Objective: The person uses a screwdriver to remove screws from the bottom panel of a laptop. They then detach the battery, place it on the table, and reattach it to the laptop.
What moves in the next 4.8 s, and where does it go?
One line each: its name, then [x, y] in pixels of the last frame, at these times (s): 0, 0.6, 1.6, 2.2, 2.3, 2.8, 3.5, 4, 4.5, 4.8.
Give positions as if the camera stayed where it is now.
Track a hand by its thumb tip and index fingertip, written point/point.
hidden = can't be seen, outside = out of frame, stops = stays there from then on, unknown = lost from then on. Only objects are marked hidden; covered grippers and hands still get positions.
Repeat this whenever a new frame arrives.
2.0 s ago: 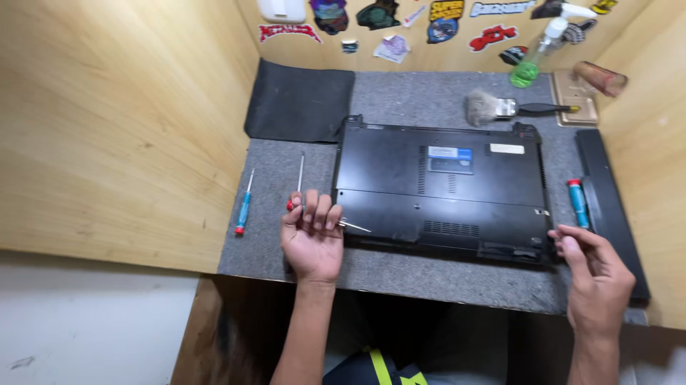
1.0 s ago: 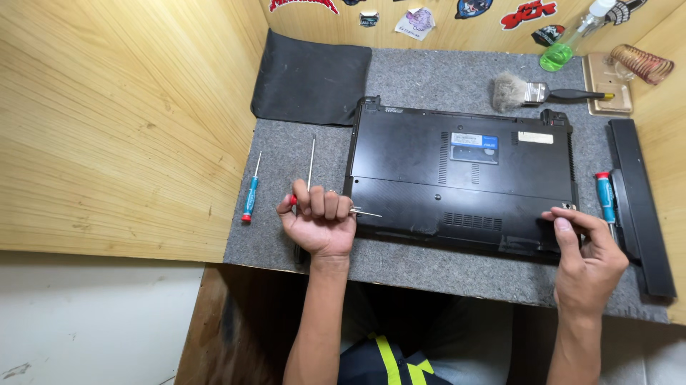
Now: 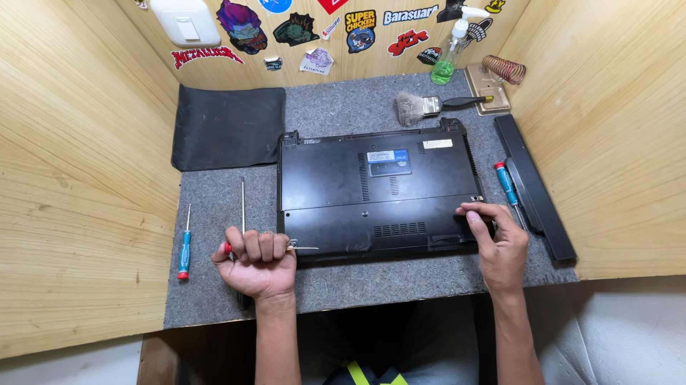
teal screwdriver with red cap: [270, 248] [270, 247] [291, 231] [284, 231] [283, 232] [277, 228] [273, 227] [268, 225] [261, 218] [257, 204]
left hand: [225, 244]/[240, 259] [227, 243]/[240, 258] [232, 222]/[252, 225] [228, 222]/[248, 225] [227, 223]/[247, 226] [218, 223]/[237, 225] [216, 225]/[237, 225] [207, 221]/[230, 223] [212, 206]/[241, 202] [252, 177]/[255, 176]
right hand: [466, 210]/[461, 204] [467, 211]/[462, 205] [333, 247]/[330, 234] [303, 236]/[295, 240] [304, 238]/[296, 240] [322, 237]/[328, 235] [319, 233]/[323, 228] [317, 229]/[314, 225] [306, 222]/[301, 221] [288, 222]/[286, 221]

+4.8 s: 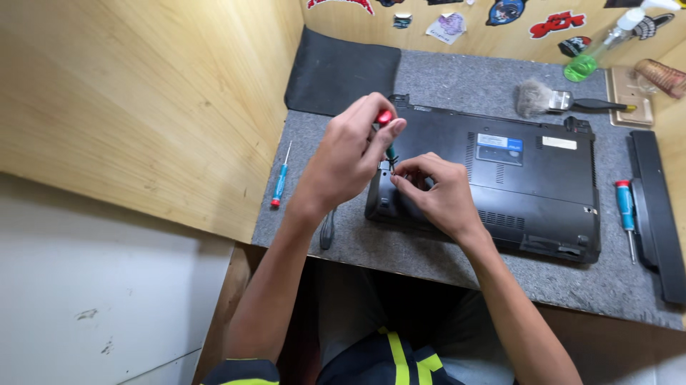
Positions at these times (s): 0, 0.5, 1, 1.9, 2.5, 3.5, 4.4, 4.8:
left hand: [397, 122]/[396, 122] [399, 137]/[408, 124] [394, 143]/[403, 132] [401, 148]/[391, 149] [395, 149]/[376, 145] [388, 151]/[370, 155] [380, 163]/[389, 161] [372, 156]/[384, 159]
right hand: [394, 179]/[394, 177] [393, 168]/[388, 166] [390, 177]/[392, 171] [573, 179]/[575, 166] [580, 180]/[575, 173] [584, 180]/[575, 176] stops

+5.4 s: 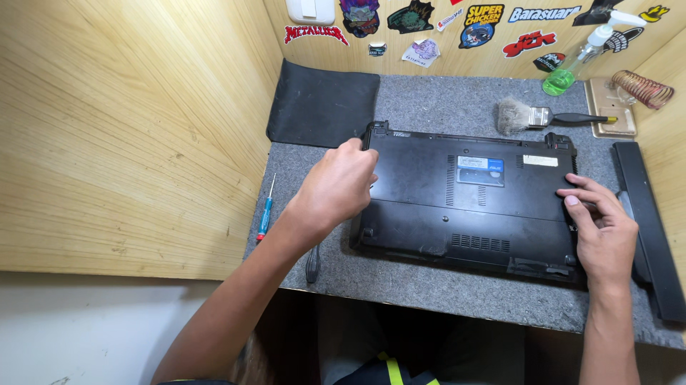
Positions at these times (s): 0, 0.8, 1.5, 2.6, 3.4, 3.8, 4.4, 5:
black laptop: [467, 203] [467, 203] [467, 203] [467, 203] [472, 200] [464, 223] [459, 237] [457, 232]
teal screwdriver with red cap: hidden hidden hidden hidden [363, 224] [370, 226] [457, 124] [361, 223]
left hand: [370, 178]/[358, 180] [371, 181]/[344, 183] [370, 180]/[351, 182] [369, 186]/[346, 190] [378, 251]/[360, 261] [389, 246]/[371, 251] [453, 140]/[452, 126] [377, 235]/[361, 237]
right hand: [568, 196]/[562, 192] [570, 196]/[561, 193] [570, 197]/[562, 194] [571, 197]/[561, 194] [552, 159]/[558, 133] [560, 192]/[560, 168] [423, 361]/[439, 307] [548, 248]/[575, 192]

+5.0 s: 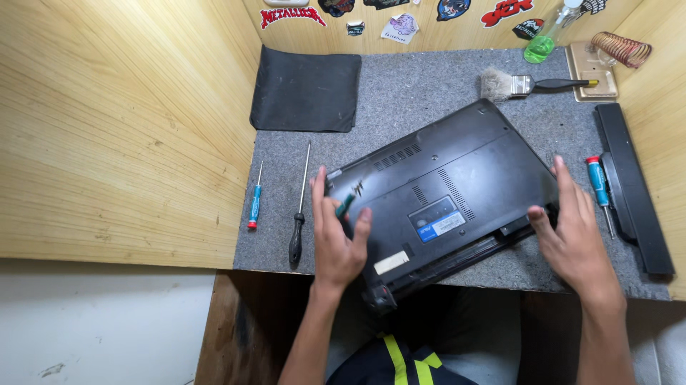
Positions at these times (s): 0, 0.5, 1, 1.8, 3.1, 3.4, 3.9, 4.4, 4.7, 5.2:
black laptop: [445, 203] [448, 189] stops
teal screwdriver with red cap: [348, 201] [341, 192] [336, 226] [333, 226] [375, 294] [377, 314] [370, 311] [361, 299] [311, 267] [294, 252]
left hand: [365, 211]/[350, 215] [381, 240]/[321, 162] [363, 252]/[339, 229] [360, 252]/[333, 236] [373, 309]/[349, 298] [369, 323]/[349, 310] [356, 309]/[362, 308] [349, 295]/[356, 306] [296, 270]/[305, 273] [281, 254]/[289, 258]
right hand: [533, 211]/[559, 156] [517, 270]/[565, 207] [517, 261]/[574, 210] [521, 257]/[567, 216] [394, 295]/[396, 276] [393, 316]/[394, 305] [385, 320]/[388, 315] [381, 308]/[385, 310] [390, 270]/[406, 274] [362, 234]/[363, 225]

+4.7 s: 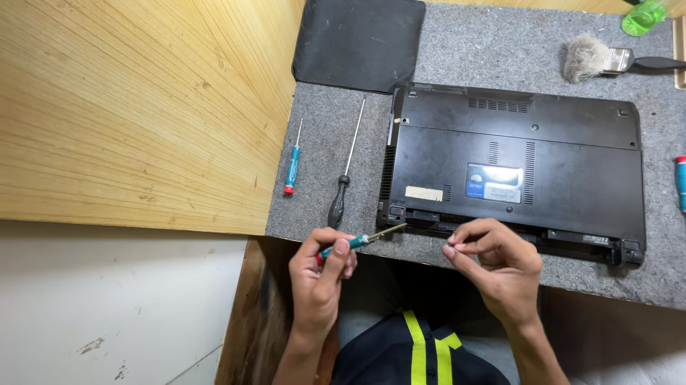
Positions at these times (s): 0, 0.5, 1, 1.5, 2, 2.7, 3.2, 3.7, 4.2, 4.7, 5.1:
teal screwdriver with red cap: [360, 241] [341, 222] [336, 221] [341, 218] [350, 207] [372, 210] [380, 211] [384, 213] hidden hidden hidden
left hand: [344, 243]/[352, 246] [327, 223]/[334, 227] [321, 221]/[330, 225] [325, 217]/[334, 217] [340, 206]/[343, 204] [365, 211]/[375, 210] [370, 213]/[380, 213] [372, 215]/[383, 213] [395, 213]/[423, 210] [385, 204]/[419, 181] [403, 206]/[438, 188]
right hand: [446, 253]/[466, 259] [419, 210]/[422, 201] [394, 219]/[399, 212] [398, 215]/[395, 218] [412, 217]/[400, 221] [471, 195]/[458, 192] [471, 197]/[460, 196] stops

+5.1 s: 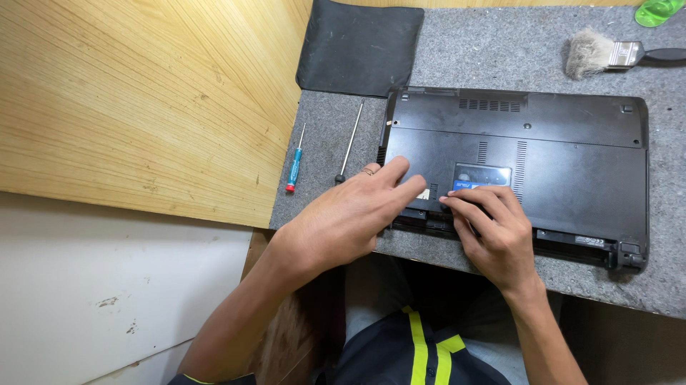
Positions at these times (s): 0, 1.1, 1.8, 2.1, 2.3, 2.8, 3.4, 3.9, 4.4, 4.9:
left hand: [381, 205]/[413, 189] [362, 195]/[376, 185] [362, 207]/[386, 196] [390, 189]/[369, 187] [374, 219]/[426, 202] [368, 212]/[390, 200] [359, 211]/[379, 196] [368, 217]/[402, 198] [363, 205]/[378, 195] [361, 216]/[408, 201]

